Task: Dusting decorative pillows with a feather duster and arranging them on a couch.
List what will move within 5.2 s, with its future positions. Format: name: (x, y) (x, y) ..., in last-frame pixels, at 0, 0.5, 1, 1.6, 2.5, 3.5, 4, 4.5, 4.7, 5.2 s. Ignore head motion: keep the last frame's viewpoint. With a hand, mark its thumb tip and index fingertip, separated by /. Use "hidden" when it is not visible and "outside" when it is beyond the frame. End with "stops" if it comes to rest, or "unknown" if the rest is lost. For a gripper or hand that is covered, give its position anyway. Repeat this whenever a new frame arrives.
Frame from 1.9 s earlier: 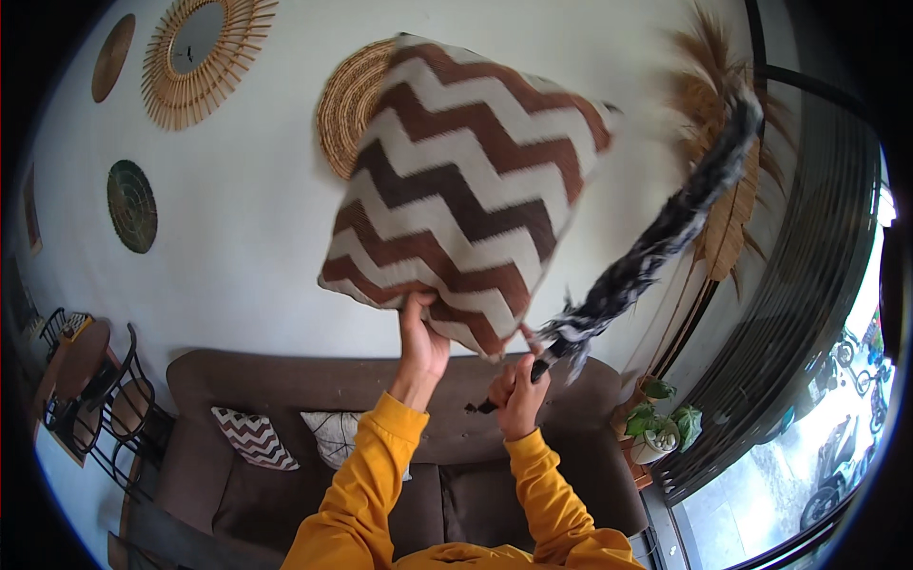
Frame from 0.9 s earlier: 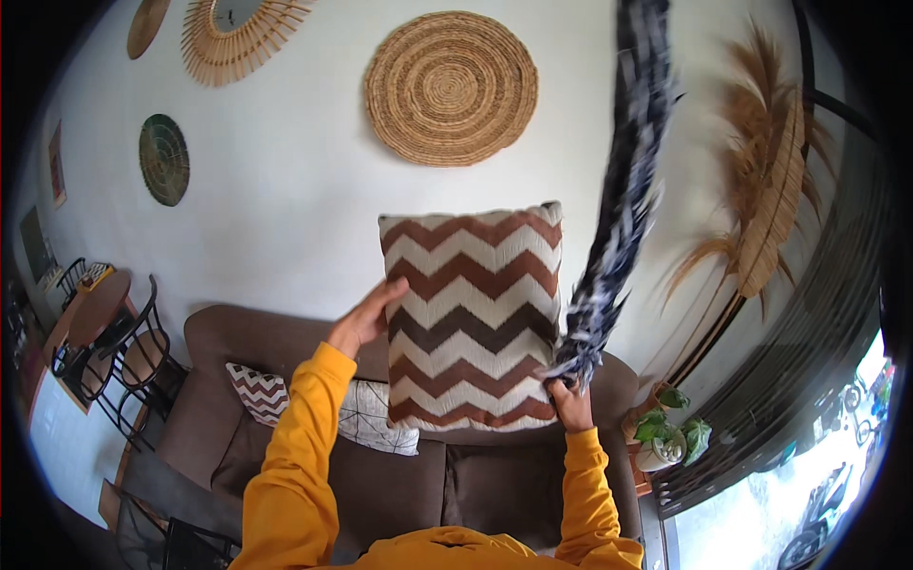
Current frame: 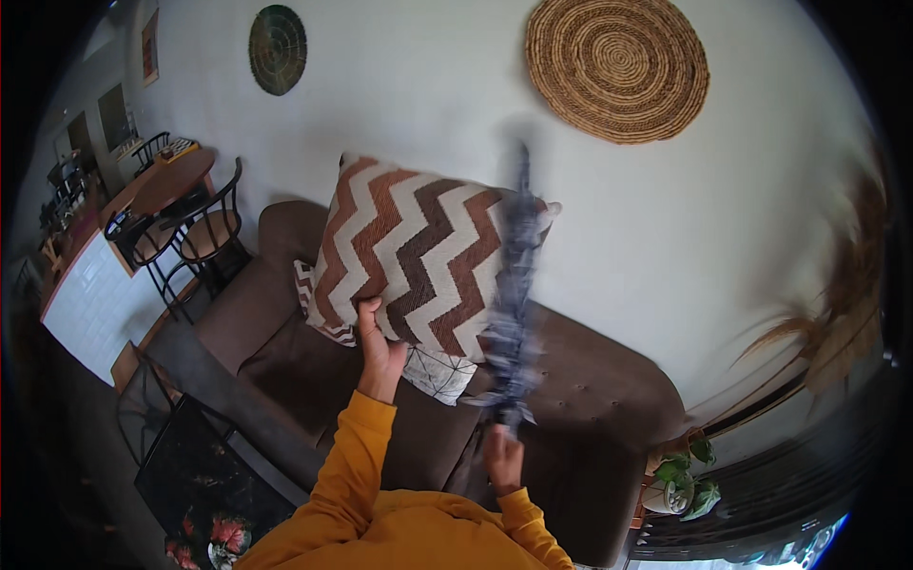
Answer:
large brown and cream chevron pillow: (421, 259) (359, 236) (336, 248) (269, 359) (279, 386) (282, 424) (292, 364) (303, 393) (301, 399) (265, 401)
black and grey feather duster: (514, 292) (550, 273) (604, 318) (550, 242) (260, 379) (382, 277) (400, 416) (449, 248) (332, 357) (382, 277)
left hand: (366, 300)/(379, 284) (309, 299)/(314, 276) (287, 313)/(294, 289) (193, 391)/(188, 368) (196, 377)/(192, 353) (187, 337)/(187, 313) (215, 335)/(216, 311) (294, 383)/(267, 357) (292, 394)/(266, 374) (265, 396)/(244, 383)
right hand: (512, 430)/(503, 450) (500, 419)/(485, 440) (506, 415)/(485, 435) (513, 393)/(502, 415) (433, 471)/(439, 471) (453, 418)/(460, 436) (459, 439)/(468, 458) (477, 424)/(486, 430) (442, 460)/(454, 466) (448, 428)/(462, 447)

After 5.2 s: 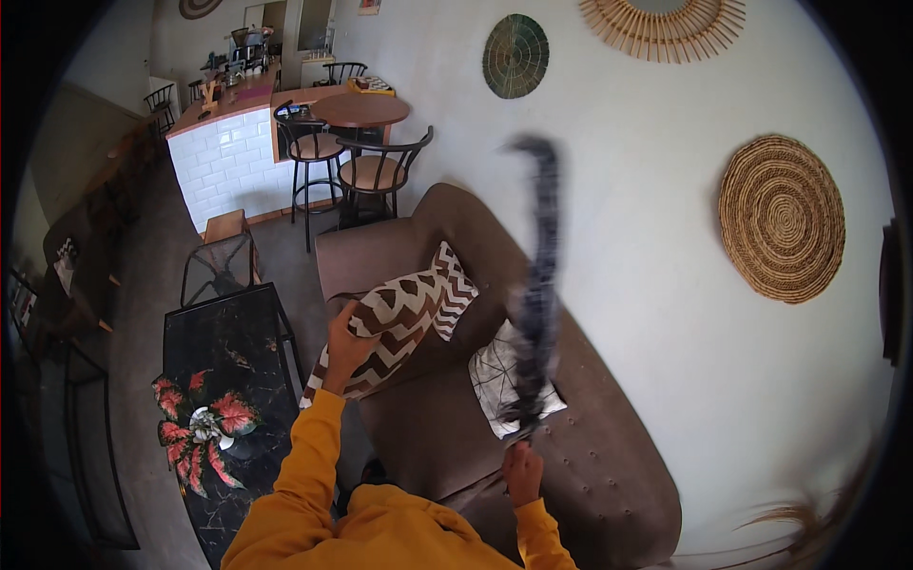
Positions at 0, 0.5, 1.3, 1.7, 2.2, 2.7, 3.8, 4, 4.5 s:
large brown and cream chevron pillow: (382, 332) (402, 341) (448, 401) (455, 381) (453, 364) (462, 374) (374, 268) (387, 244) (390, 236)
black and grey feather duster: (538, 299) (589, 326) (507, 273) (524, 204) (508, 172) (534, 190) (473, 248) (496, 243) (584, 250)
left hand: (385, 328)/(375, 307) (397, 339)/(386, 314) (478, 415)/(469, 386) (389, 322)/(400, 308) (412, 331)/(435, 340) (406, 329)/(432, 343) (347, 249)/(362, 259) (330, 225)/(352, 237) (336, 213)/(353, 220)
right hand: (511, 449)/(506, 471) (528, 439)/(512, 461) (486, 390)/(489, 386) (522, 363)/(521, 355) (516, 328)/(514, 326) (539, 314)/(526, 305) (501, 368)/(498, 386) (489, 382)/(486, 399) (488, 405)/(478, 415)

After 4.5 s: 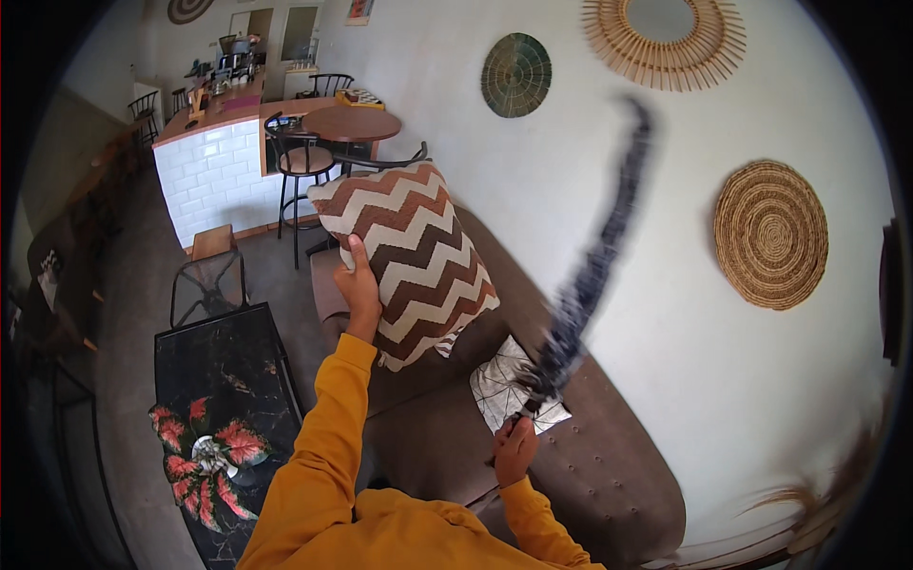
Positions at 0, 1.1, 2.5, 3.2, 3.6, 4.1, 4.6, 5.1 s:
large brown and cream chevron pillow: (409, 261) (407, 319) (447, 498) (466, 500) (474, 495) (474, 493) (470, 491) (519, 491)
black and grey feather duster: (592, 271) (481, 319) (483, 568) outside outside outside outside (460, 554)
left hand: (356, 237)/(369, 244) (377, 283)/(371, 300) (454, 479)/(432, 477) (475, 482)/(455, 478) (483, 478)/(463, 477) (482, 478)/(462, 475) (476, 477)/(457, 472) (522, 480)/(511, 474)
right hand: (509, 421)/(498, 431) (489, 446)/(480, 453) outside outside outside outside outside outside

